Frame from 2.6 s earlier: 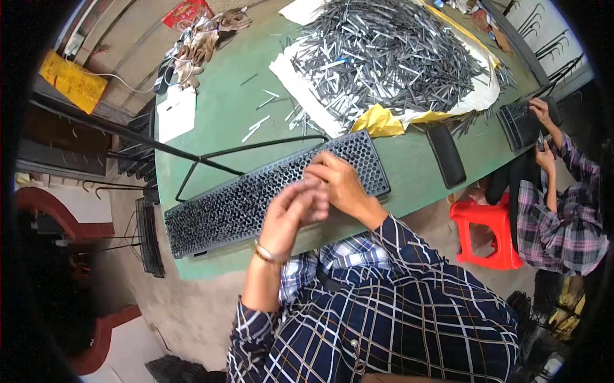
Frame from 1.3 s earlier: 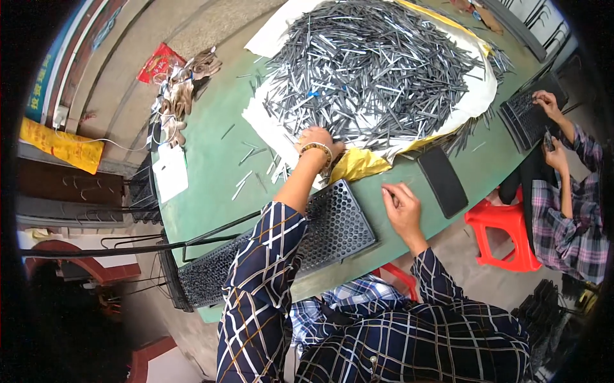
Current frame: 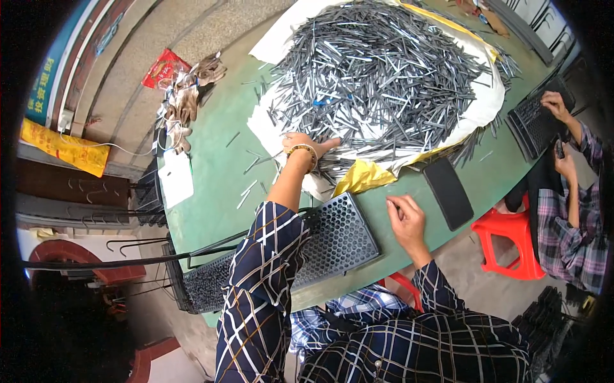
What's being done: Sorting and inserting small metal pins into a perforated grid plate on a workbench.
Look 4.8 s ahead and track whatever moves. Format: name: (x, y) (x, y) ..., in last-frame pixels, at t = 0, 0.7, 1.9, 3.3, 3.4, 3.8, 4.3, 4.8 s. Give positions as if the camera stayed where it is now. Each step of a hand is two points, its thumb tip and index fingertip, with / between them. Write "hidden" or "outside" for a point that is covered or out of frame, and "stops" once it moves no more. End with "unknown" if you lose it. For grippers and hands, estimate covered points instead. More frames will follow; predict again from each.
bunch of metal pins: hidden (319, 137) (321, 136) (328, 136) (324, 137) (321, 163) (307, 257) (309, 313)
left hand: (337, 141)/(289, 141) (324, 128)/(308, 131) (324, 110)/(323, 113) (323, 123)/(318, 123) (319, 127)/(322, 126) (309, 149)/(318, 143) (289, 232)/(298, 239) (312, 301)/(319, 297)
right hand: (391, 204)/(391, 199) (393, 204)/(393, 200) (394, 202)/(393, 198) (332, 127)/(330, 114) (328, 133)/(328, 119) (324, 156)/(327, 139) (307, 256)/(308, 228) (304, 280)/(300, 268)

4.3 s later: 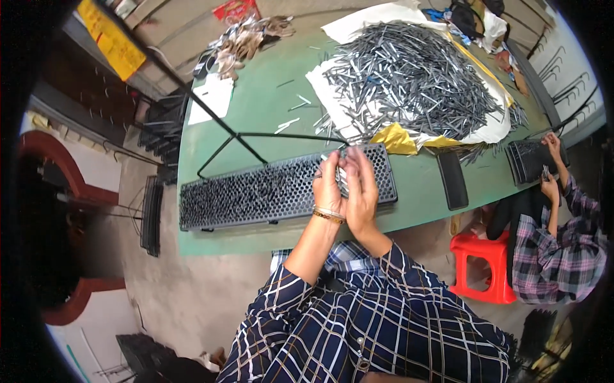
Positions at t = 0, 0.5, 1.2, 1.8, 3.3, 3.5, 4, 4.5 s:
bunch of metal pins: (342, 178) (321, 240) (321, 246) (320, 241) (312, 242) stops
left hand: (332, 154)/(338, 162) (331, 224)/(336, 225) (335, 229)/(341, 224) (334, 227)/(337, 222) (323, 235)/(326, 224) stops
right hand: (348, 171)/(354, 151) (329, 201)/(325, 194) (317, 169)/(314, 160) (308, 166)/(303, 158) (300, 189)/(296, 174) (296, 182)/(294, 165) (297, 183)/(292, 171) (296, 182)/(294, 172)

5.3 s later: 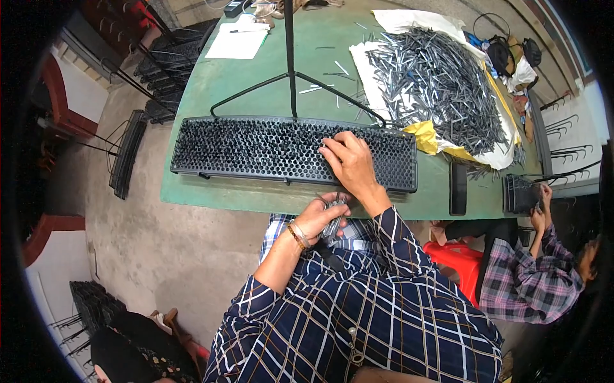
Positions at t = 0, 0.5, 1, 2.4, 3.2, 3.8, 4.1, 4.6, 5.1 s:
bunch of metal pins: (333, 215) (339, 217) (342, 206) (356, 199) (337, 208) (305, 205) (287, 206) (282, 210) (276, 214)
left hand: (348, 207)/(350, 200) (355, 205)/(356, 201) (354, 200)/(355, 186) (369, 186)/(372, 178) (329, 188)/(352, 202) (322, 210)/(318, 215) (303, 210)/(304, 216) (297, 213)/(301, 218) (294, 216)/(297, 221)
right hand: (325, 151)/(329, 141) (337, 189)/(335, 182) (364, 137)/(364, 129) (358, 178)/(344, 173) (327, 182)/(341, 189) (297, 188)/(298, 185) (302, 188)/(297, 177) (314, 193)/(307, 182) (311, 201)/(311, 191)

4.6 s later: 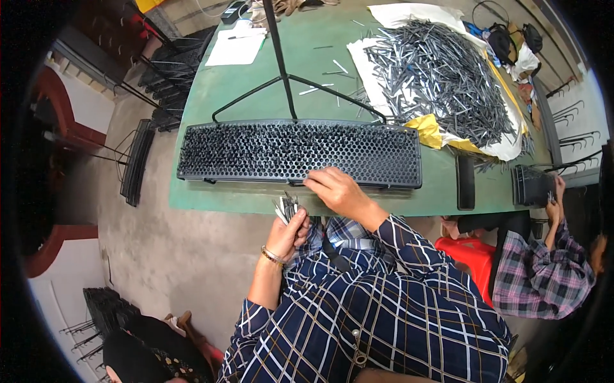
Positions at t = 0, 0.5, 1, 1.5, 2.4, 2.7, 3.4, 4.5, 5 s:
bunch of metal pins: (288, 210) (282, 214) (279, 214) (280, 216) (270, 190) (268, 201) (280, 211) (293, 205) (292, 205)
left hand: (303, 212)/(306, 217) (299, 215)/(303, 220) (294, 212)/(296, 220) (297, 214)/(296, 222) (284, 182)/(285, 194) (281, 193)/(283, 203) (294, 209)/(293, 219) (307, 207)/(312, 206) (309, 206)/(314, 202)
right hand: (318, 192)/(311, 181) (317, 201)/(316, 190) (308, 199)/(308, 189) (311, 200)/(312, 190) (335, 190)/(332, 184) (308, 203)/(306, 190) (323, 204)/(322, 196) (306, 159)/(310, 157) (299, 161)/(304, 156)

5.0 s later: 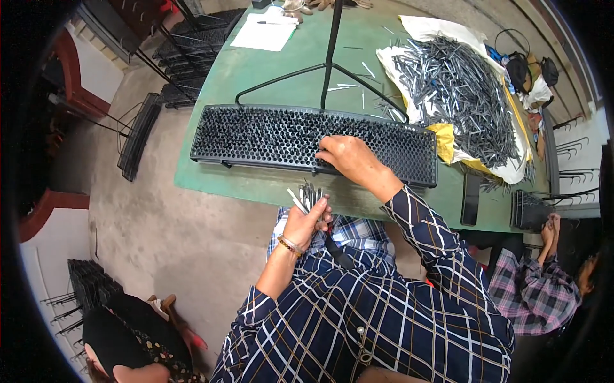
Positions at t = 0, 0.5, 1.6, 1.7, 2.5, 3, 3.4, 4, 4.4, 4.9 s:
right hand: (322, 155)/(327, 151) (326, 170)/(326, 165) (351, 143)/(348, 136) (350, 143)/(348, 136) (336, 169)/(331, 167) (349, 152)/(347, 146) (343, 145)/(343, 137) (336, 157)/(332, 151) (336, 156)/(336, 153) (336, 149)/(337, 143)

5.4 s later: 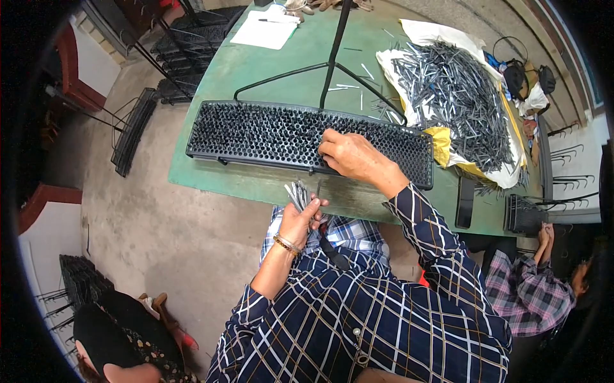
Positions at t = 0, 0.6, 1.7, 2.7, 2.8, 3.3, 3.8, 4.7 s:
bunch of metal pins: (298, 196) (297, 195) (296, 196) (302, 193) (305, 195) (308, 196) stops
right hand: (327, 158)/(328, 150) (322, 183)/(320, 182) (323, 157)/(324, 147) (329, 177)/(326, 168) (339, 163)/(336, 157) (331, 160)/(329, 152) (327, 176)/(323, 171) (330, 166)/(330, 159)

